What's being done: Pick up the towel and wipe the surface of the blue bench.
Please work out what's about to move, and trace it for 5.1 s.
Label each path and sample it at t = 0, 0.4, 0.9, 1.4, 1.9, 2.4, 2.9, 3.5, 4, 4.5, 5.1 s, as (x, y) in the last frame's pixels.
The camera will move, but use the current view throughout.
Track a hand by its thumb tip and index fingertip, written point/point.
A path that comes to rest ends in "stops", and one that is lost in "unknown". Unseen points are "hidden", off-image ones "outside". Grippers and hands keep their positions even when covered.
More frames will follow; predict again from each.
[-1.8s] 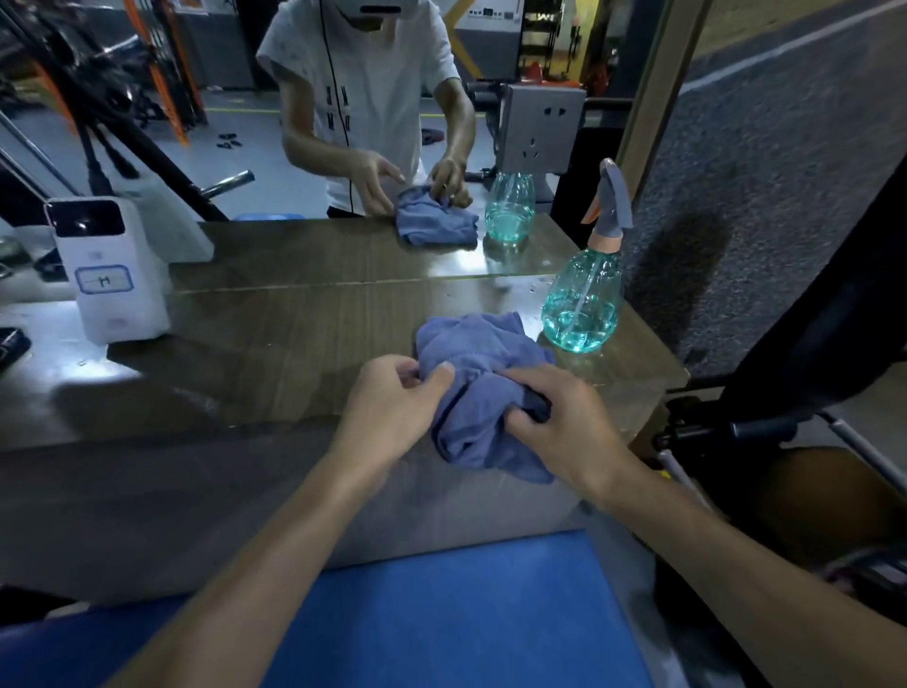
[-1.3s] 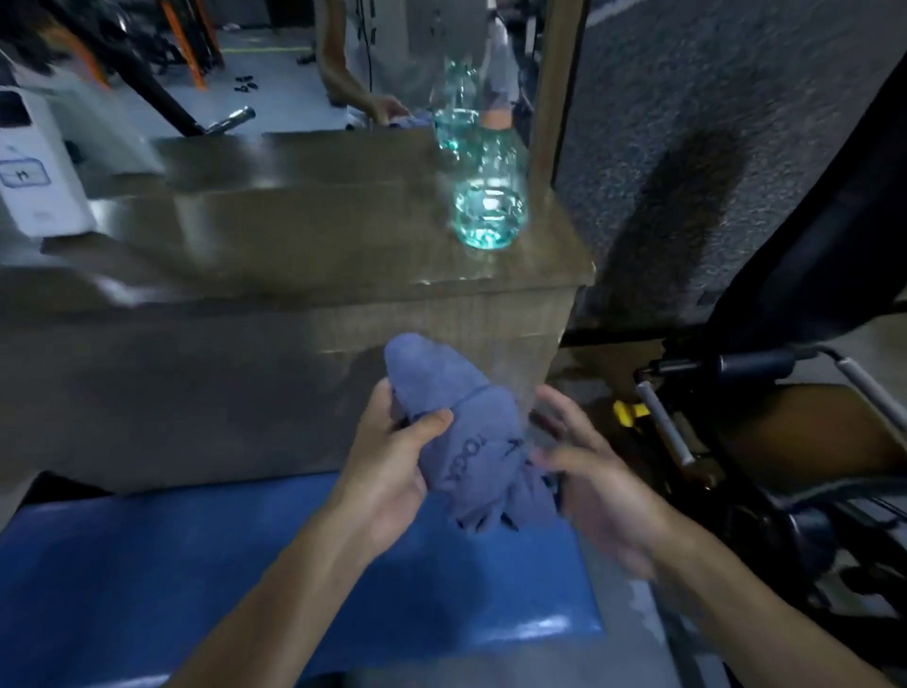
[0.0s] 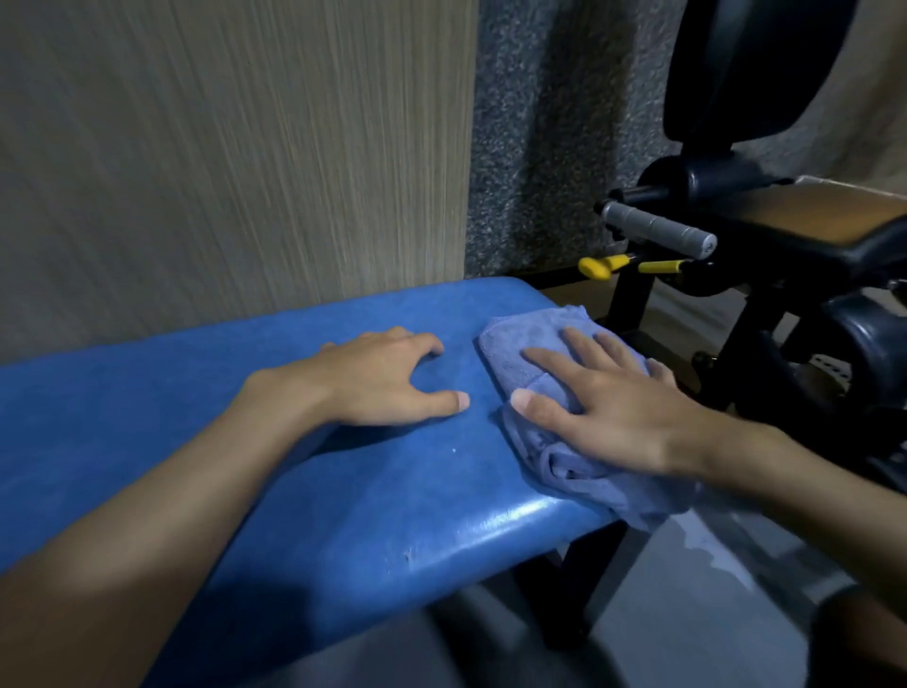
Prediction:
purple-blue towel: (574, 411) (543, 352) (542, 344) (569, 378) (502, 325) (552, 389) (489, 321) (507, 381) (471, 339) (500, 404) (452, 350)
left hand: (477, 402)/(445, 353) (483, 412)/(447, 349) (489, 414)/(447, 351) (435, 418)/(412, 353) (431, 424)/(412, 354) (410, 414)/(391, 353) (410, 421)/(393, 354) (383, 419)/(368, 358) (383, 419)/(369, 358) (358, 415)/(348, 361) (360, 419)/(349, 363)
right hand: (516, 392)/(519, 344) (501, 343)/(493, 308) (503, 335)/(490, 310) (504, 375)/(492, 330) (459, 316)/(454, 296) (492, 392)/(475, 345) (439, 315)/(434, 293) (448, 382)/(435, 341) (420, 338)/(413, 315) (428, 409)/(418, 360) (401, 352)/(393, 326)

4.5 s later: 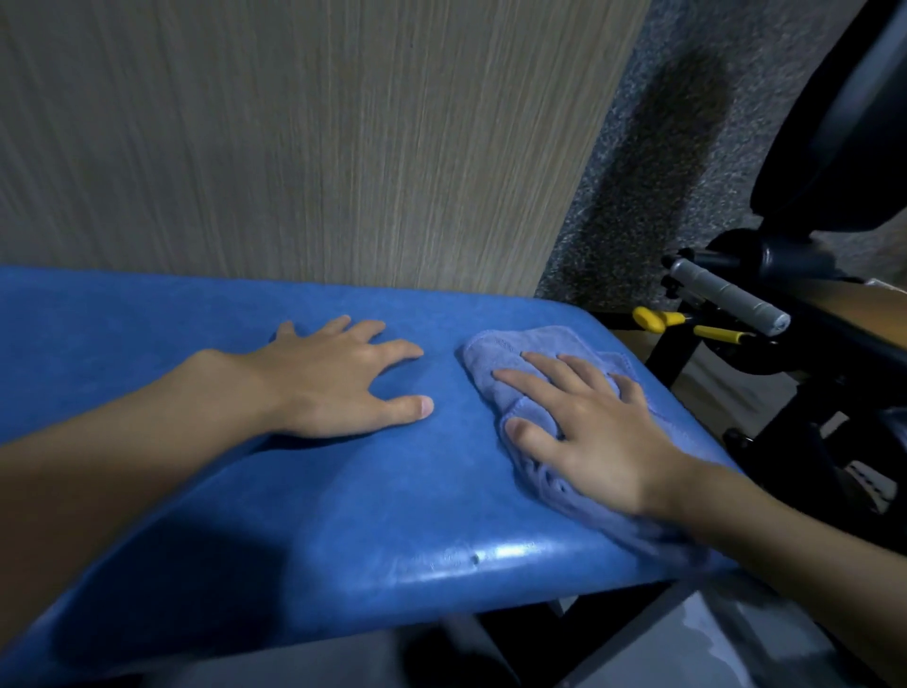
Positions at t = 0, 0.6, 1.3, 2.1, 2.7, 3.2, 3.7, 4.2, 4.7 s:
purple-blue towel: (574, 428) (522, 364) (500, 340) (542, 438) (489, 360) (515, 464) (474, 377) (471, 372) (476, 433)
left hand: (434, 404)/(422, 349) (433, 408)/(423, 351) (409, 408)/(404, 350) (401, 389)/(393, 335) (385, 383)/(390, 326) (473, 341)/(461, 311) (548, 385)/(525, 339) (536, 381)/(520, 339) (554, 448)/(536, 376)
right hand: (509, 415)/(495, 365) (475, 353)/(468, 326) (451, 327)/(448, 309) (479, 428)/(457, 367) (435, 343)/(436, 325) (569, 353)/(544, 336) (581, 389)/(560, 367) (581, 385)/(560, 367) (565, 371)/(548, 351)

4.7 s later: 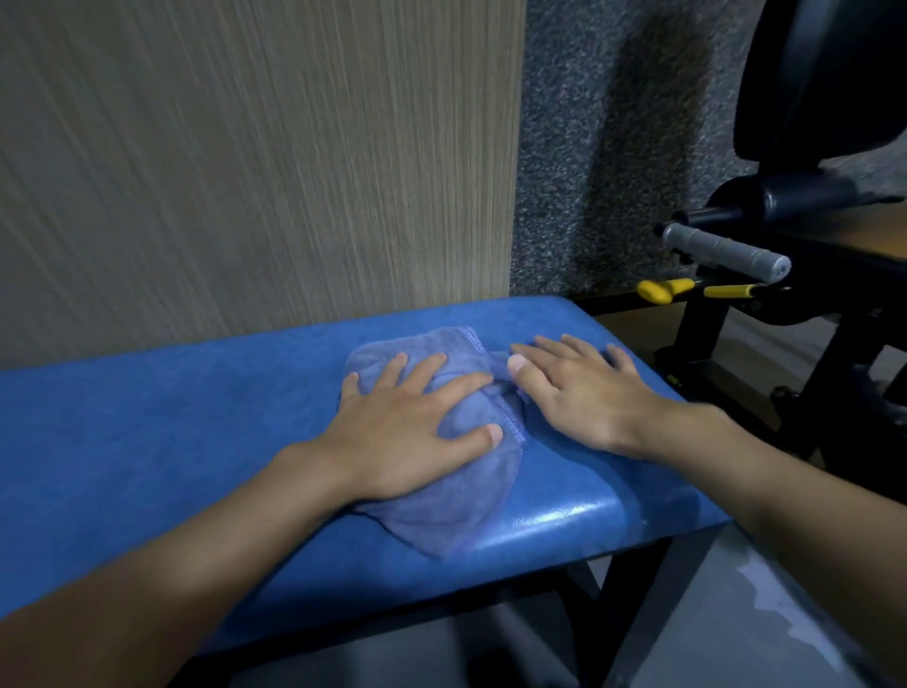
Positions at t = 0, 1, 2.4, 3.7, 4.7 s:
purple-blue towel: (432, 433) (410, 484) (366, 364) (344, 354) (324, 357)
left hand: (495, 434)/(490, 371) (474, 485)/(471, 402) (411, 361)/(413, 329) (383, 351)/(390, 322) (361, 354)/(375, 325)
right hand: (510, 362)/(506, 345) (503, 365)/(500, 356) (454, 393)/(459, 365) (424, 403)/(432, 368) (395, 408)/(410, 376)

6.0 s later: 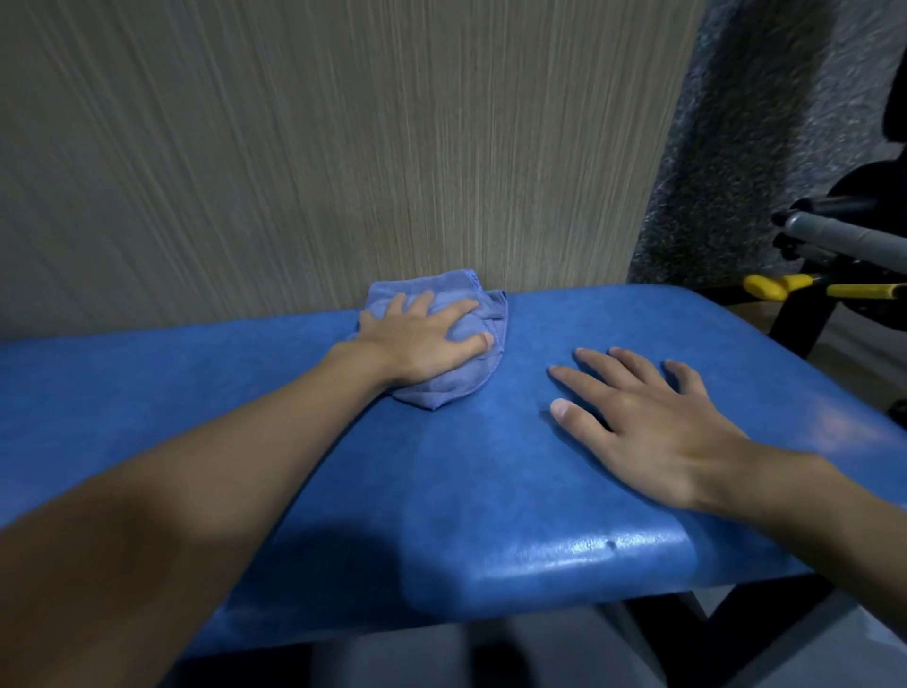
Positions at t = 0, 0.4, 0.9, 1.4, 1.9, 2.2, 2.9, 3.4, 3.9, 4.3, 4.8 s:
purple-blue towel: (435, 338) (424, 499) (408, 352) (386, 446) (379, 400) (379, 341) (343, 463) (344, 353) (286, 508) (330, 358) (287, 472)
left hand: (486, 336)/(479, 308) (506, 523)/(495, 411) (453, 349)/(447, 318) (448, 451)/(447, 374) (431, 393)/(427, 345) (421, 334)/(421, 311) (409, 459)/(403, 384) (386, 346)/(389, 319) (356, 510)/(365, 411) (373, 348)/(377, 321) (341, 473)/(362, 389)
right hand: (559, 399)/(548, 362) (558, 398)/(553, 370) (514, 414)/(512, 368) (514, 411)/(515, 370) (483, 417)/(487, 367) (483, 414)/(483, 367) (448, 387)/(454, 337) (430, 415)/(440, 364) (412, 405)/(424, 370) stops

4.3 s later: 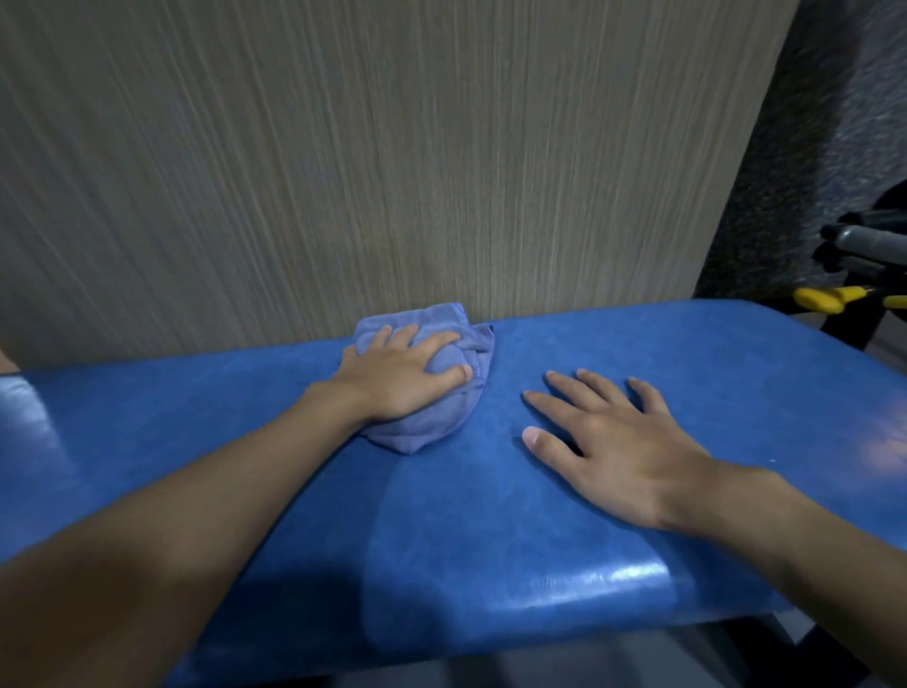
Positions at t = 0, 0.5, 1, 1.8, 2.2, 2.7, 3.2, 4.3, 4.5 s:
purple-blue towel: (422, 374) (419, 484) (415, 414) (392, 524) (389, 380) (378, 456) (362, 415) (335, 420) (340, 368)
left hand: (470, 365)/(460, 338) (487, 484)/(473, 404) (466, 405)/(460, 363) (460, 522)/(444, 427) (440, 376)/(432, 349) (436, 465)/(432, 395) (414, 413)/(412, 370) (385, 418)/(384, 374) (382, 363)/(384, 340)
right hand: (528, 428)/(522, 386) (529, 422)/(523, 388) (517, 432)/(513, 388) (519, 426)/(516, 388) (505, 435)/(499, 389) (503, 434)/(500, 392) (481, 447)/(477, 396) (441, 451)/(444, 400) (443, 450)/(444, 397)

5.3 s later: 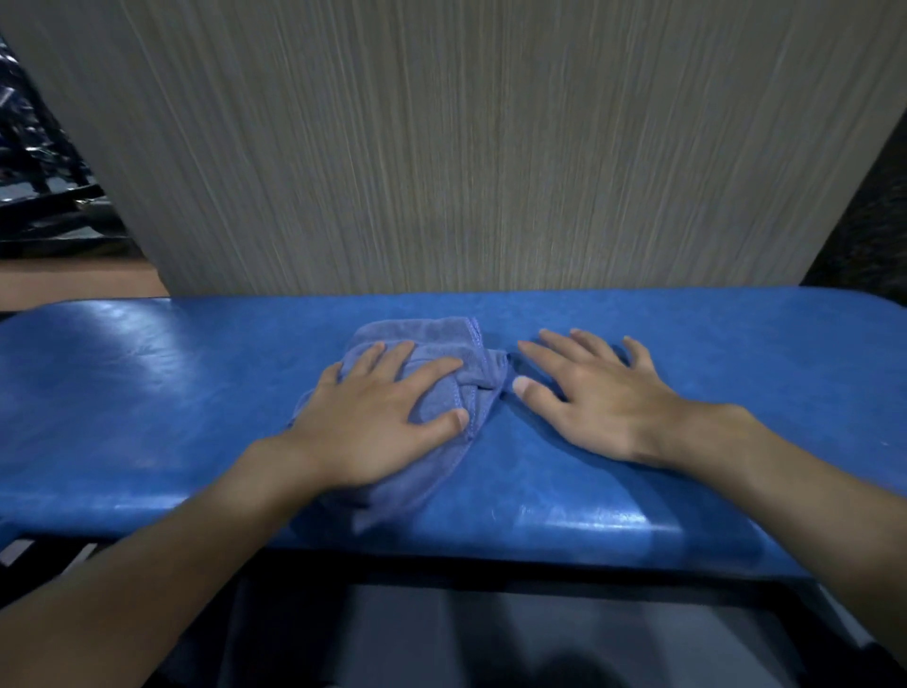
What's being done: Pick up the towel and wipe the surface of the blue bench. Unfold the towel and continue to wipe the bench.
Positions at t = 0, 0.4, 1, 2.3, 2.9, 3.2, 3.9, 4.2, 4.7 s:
purple-blue towel: (404, 411) (412, 320) (359, 447) (353, 386) (354, 353) (307, 434) (342, 340) (317, 407) (318, 392)
left hand: (461, 413)/(457, 352) (452, 315)/(450, 297) (410, 455)/(417, 374) (394, 386)/(402, 338) (395, 350)/(401, 318) (348, 438)/(366, 368) (377, 338)/(385, 309) (314, 360)/(333, 333) (243, 418)/(247, 411)
right hand: (514, 380)/(517, 341) (516, 388)/(515, 347) (484, 375)/(490, 345) (451, 368)/(464, 336) (449, 366)/(463, 336) (446, 364)/(462, 338) (425, 361)/(434, 331) (425, 334)/(434, 313) (374, 289)/(363, 299)

